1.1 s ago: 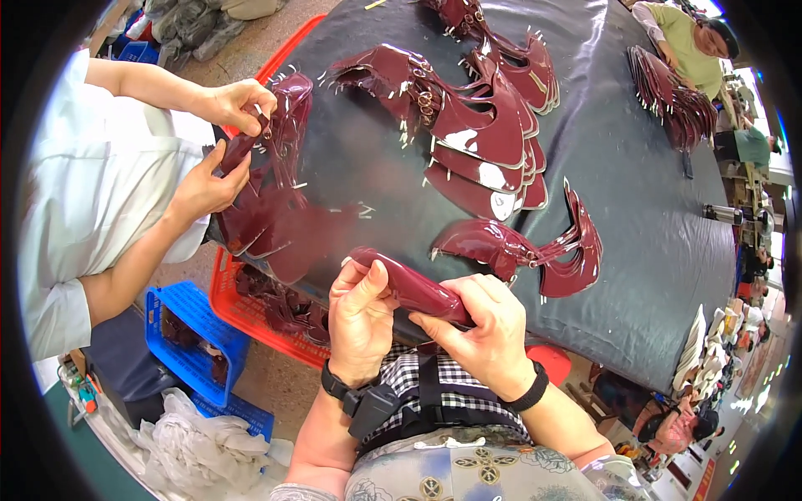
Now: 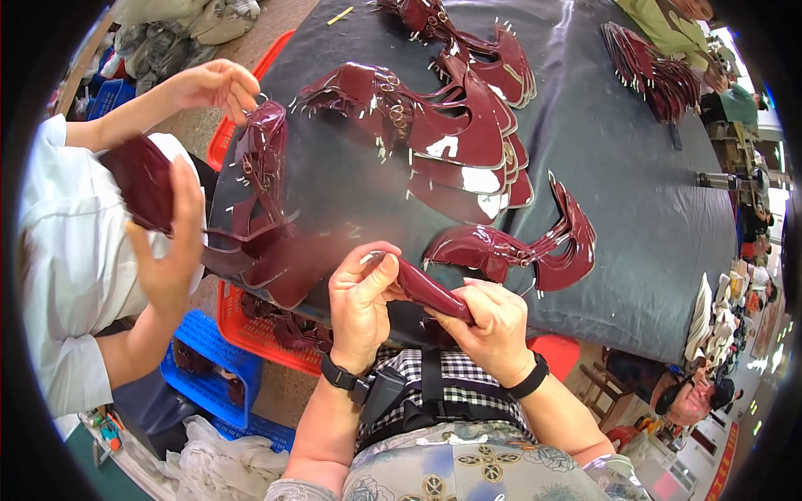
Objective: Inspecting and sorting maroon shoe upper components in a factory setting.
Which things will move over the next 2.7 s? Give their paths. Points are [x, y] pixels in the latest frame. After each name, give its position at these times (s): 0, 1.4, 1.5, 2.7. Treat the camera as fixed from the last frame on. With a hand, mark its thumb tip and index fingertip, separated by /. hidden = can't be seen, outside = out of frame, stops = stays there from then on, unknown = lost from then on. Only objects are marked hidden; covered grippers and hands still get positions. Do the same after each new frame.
glossy maroon shoe upper: [424, 288] [420, 40] [404, 42] [377, 92]
left hand: [384, 256]/[390, 248] [355, 50]/[340, 17] [341, 51]/[325, 21] [325, 78]/[312, 48]
right hand: [433, 311]/[453, 299] [502, 64]/[486, 23] [479, 61]/[462, 25] [508, 261]/[509, 215]

